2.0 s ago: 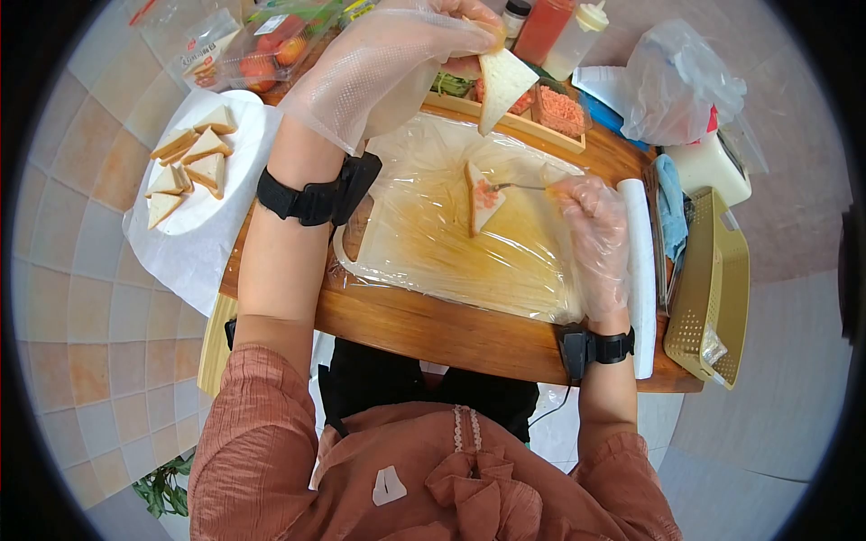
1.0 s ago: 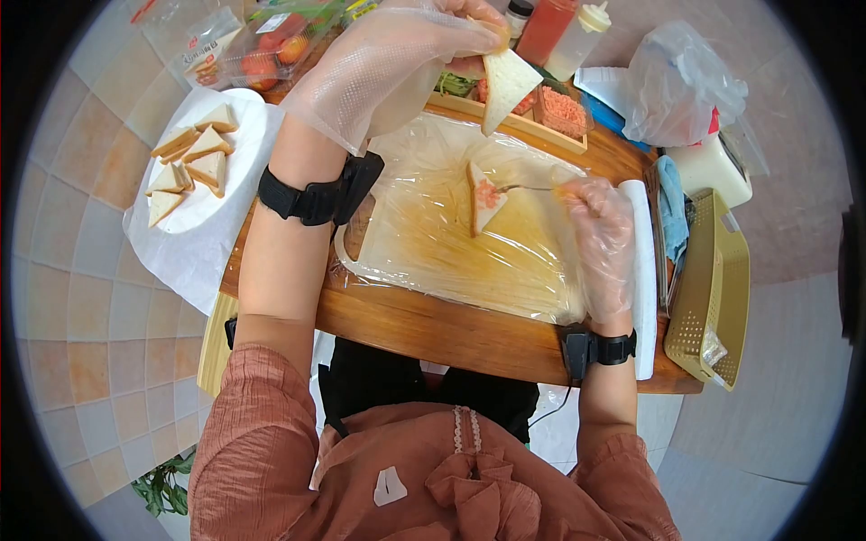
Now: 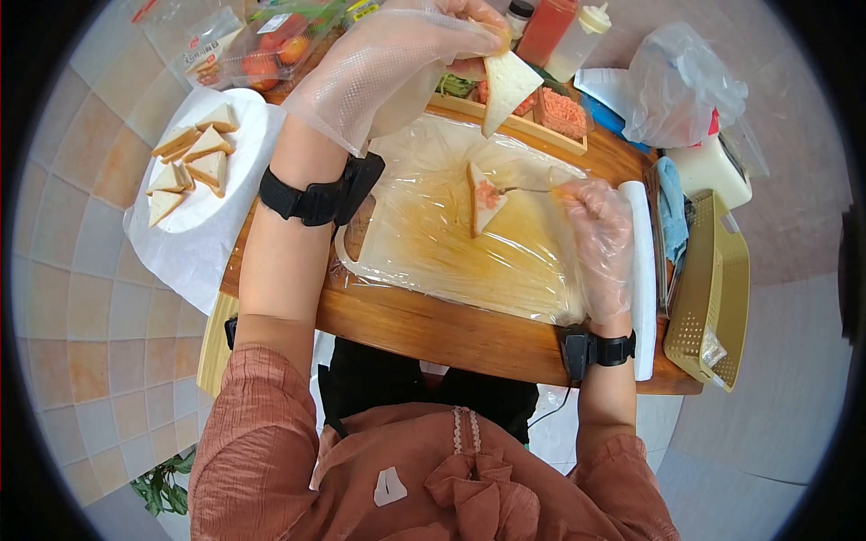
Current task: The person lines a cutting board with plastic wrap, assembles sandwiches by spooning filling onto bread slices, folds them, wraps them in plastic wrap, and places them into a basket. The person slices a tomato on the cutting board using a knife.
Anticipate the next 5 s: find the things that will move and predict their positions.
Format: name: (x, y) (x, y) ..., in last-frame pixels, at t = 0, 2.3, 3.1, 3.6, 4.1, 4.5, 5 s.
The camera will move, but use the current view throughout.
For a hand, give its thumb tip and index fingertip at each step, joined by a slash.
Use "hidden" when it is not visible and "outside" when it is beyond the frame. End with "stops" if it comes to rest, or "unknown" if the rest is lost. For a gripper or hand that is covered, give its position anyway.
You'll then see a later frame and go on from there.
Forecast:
small metal spoon: (530, 189) (528, 184) (532, 182) (532, 183) (550, 175) (545, 182) (531, 183)
triangular white bread slice: (507, 85) hidden (508, 87) (508, 87) (514, 93) (512, 105) (507, 103)
right hand: (567, 203)/(561, 196) (564, 202)/(559, 191) (570, 199)/(565, 191) (569, 199)/(564, 190) (587, 193)/(581, 181) (577, 190)/(570, 181) (560, 193)/(555, 184)

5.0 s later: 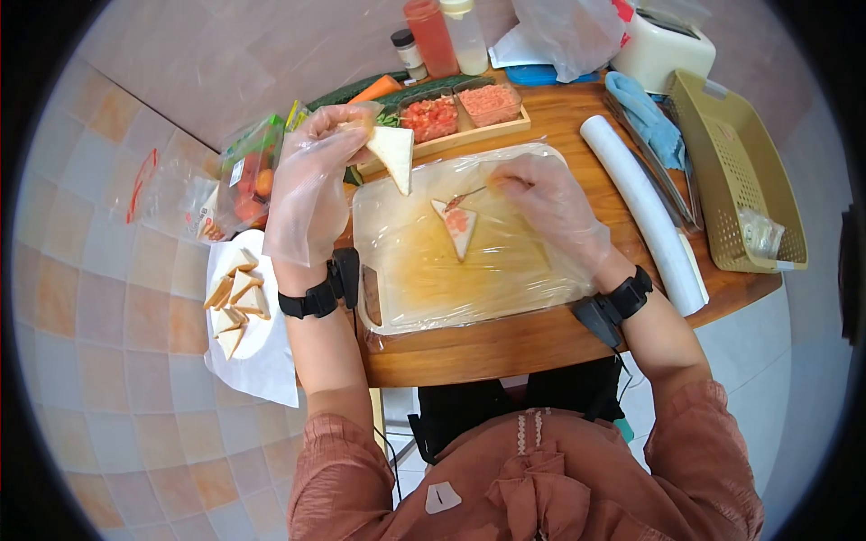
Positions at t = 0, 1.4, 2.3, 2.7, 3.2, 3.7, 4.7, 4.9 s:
small metal spoon: (474, 192) (474, 191) (503, 146) (518, 133) (511, 95) (509, 102) stops
triangular white bread slice: (395, 153) (398, 154) (431, 195) (433, 203) (416, 188) (422, 177) (465, 204) (460, 208)
left hand: (358, 125)/(366, 114) (362, 126)/(370, 114) (403, 177)/(405, 169) (400, 188)/(405, 176) (380, 177)/(383, 165) (390, 155)/(392, 148) (437, 174)/(440, 172) (430, 180)/(436, 175)
right hand: (503, 185)/(497, 178) (505, 184)/(498, 176) (544, 148)/(538, 163) (559, 137)/(549, 146) (534, 91)/(532, 104) (531, 114)/(530, 119) (481, 187)/(479, 195) (478, 196)/(476, 200)

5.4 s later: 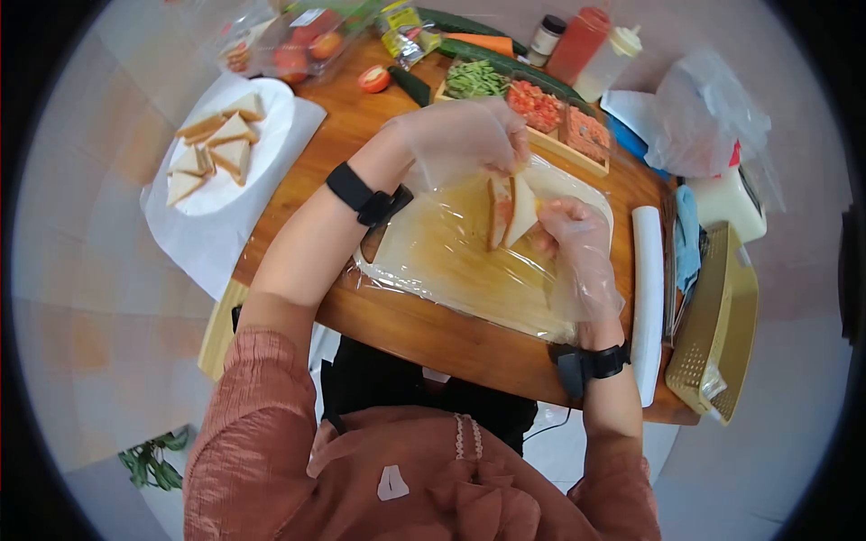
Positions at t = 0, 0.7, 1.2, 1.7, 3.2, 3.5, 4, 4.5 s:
left hand: (517, 164)/(521, 158) (500, 168)/(509, 163) (499, 169)/(504, 163) (497, 168)/(503, 162) (493, 171)/(501, 163) stops

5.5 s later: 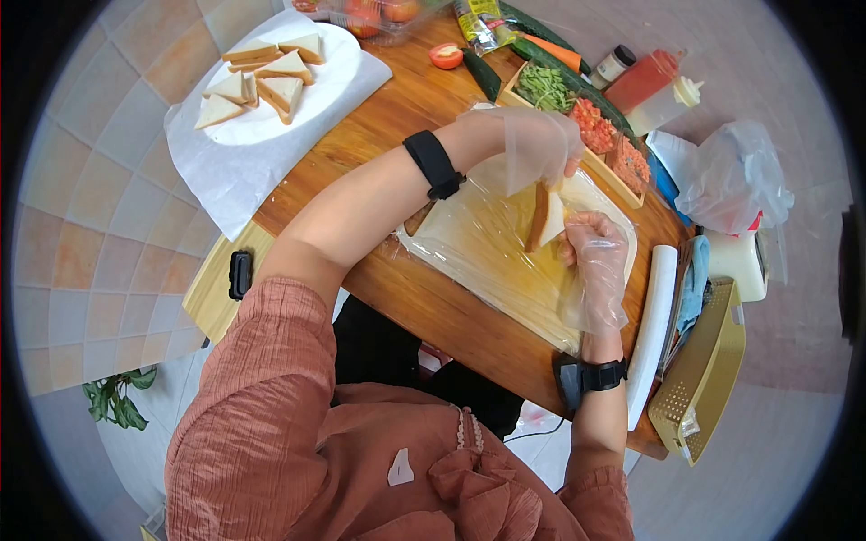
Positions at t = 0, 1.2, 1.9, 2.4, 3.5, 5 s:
left hand: (545, 184)/(561, 171) (546, 204)/(563, 179) (550, 209)/(564, 182) (546, 204)/(558, 179) (547, 199)/(555, 180) (553, 191)/(552, 178)
right hand: (568, 226)/(567, 220) (567, 225)/(566, 220) (584, 217)/(580, 222) (600, 239)/(593, 218) (579, 244)/(559, 219) (544, 248)/(541, 233)

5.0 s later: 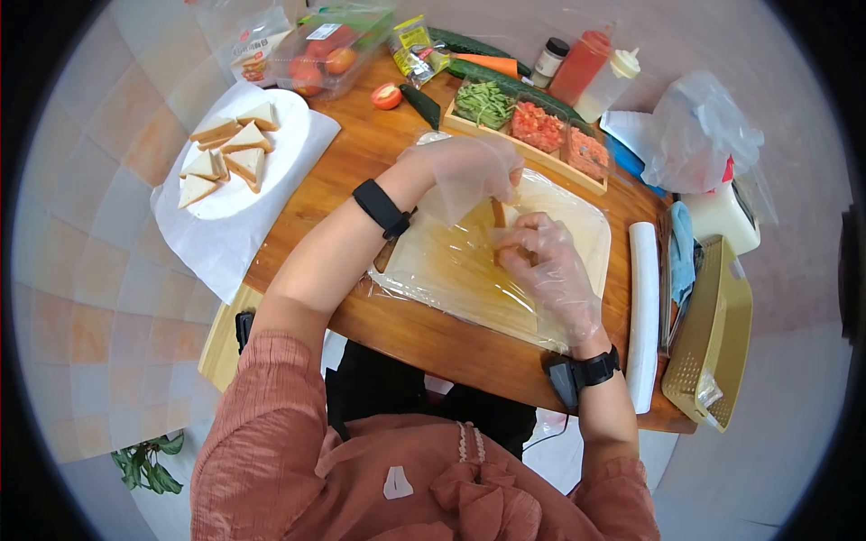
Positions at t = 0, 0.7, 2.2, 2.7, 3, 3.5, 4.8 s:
small metal spoon: (599, 165) (599, 165) (599, 165) (601, 169) (601, 165) (616, 139) (557, 125)
left hand: (506, 200)/(505, 188) (507, 209)/(514, 183) (495, 116)/(506, 108) (459, 128)/(469, 117) (443, 112)/(453, 98) (442, 117)/(458, 96) (414, 93)/(436, 68)
right hand: (506, 256)/(501, 243) (509, 257)/(504, 246) (626, 207)/(611, 207) (625, 181)/(622, 180) (625, 165)/(616, 163) (644, 141)/(633, 138) (572, 113)/(569, 120)

